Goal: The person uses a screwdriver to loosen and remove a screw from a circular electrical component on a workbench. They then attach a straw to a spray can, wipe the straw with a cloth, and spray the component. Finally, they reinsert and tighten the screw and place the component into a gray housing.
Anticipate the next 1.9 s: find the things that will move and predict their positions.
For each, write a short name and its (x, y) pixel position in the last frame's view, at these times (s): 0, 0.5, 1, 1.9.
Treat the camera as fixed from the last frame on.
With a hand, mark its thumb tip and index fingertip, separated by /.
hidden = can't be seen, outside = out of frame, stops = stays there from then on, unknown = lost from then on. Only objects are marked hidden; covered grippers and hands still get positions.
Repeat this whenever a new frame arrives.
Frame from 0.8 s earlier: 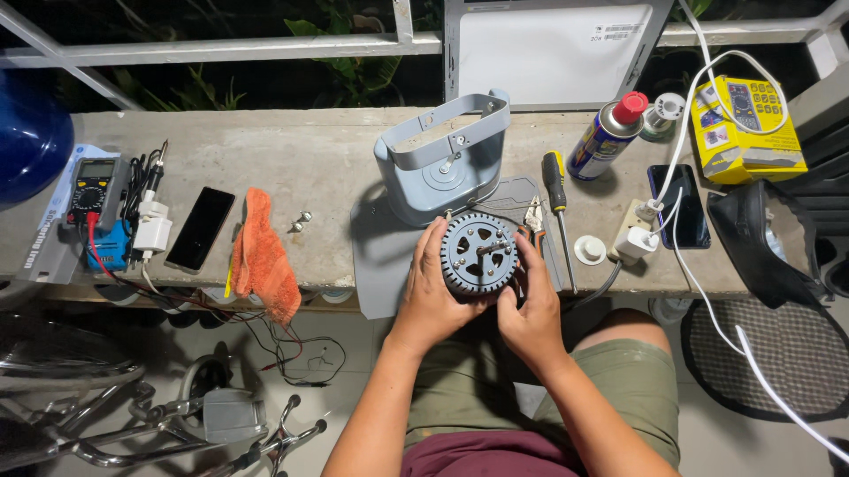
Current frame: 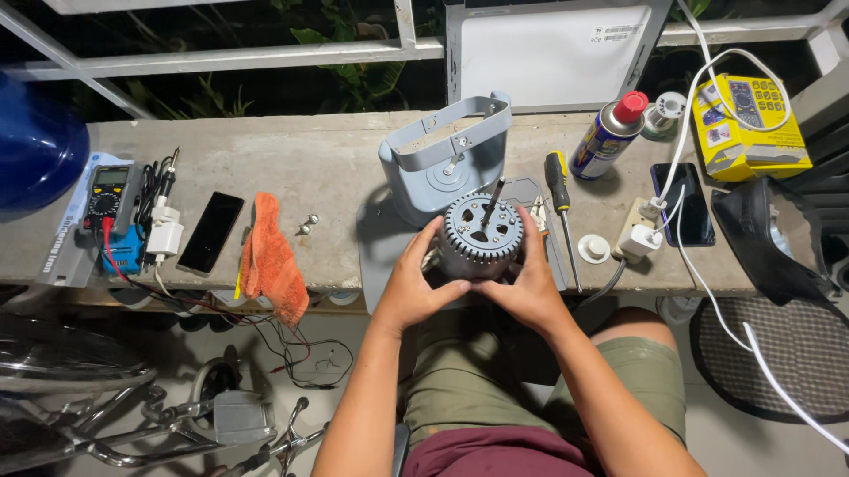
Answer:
gray cylindrical fan motor: (482, 238) (507, 240) (520, 225) (487, 202)
left hand: (465, 290)/(440, 218) (516, 289)/(467, 225) (429, 249)/(451, 210) (420, 216)/(438, 204)
right hand: (472, 283)/(522, 200) (531, 266)/(548, 214) (538, 253)/(542, 219) (519, 219)/(512, 184)

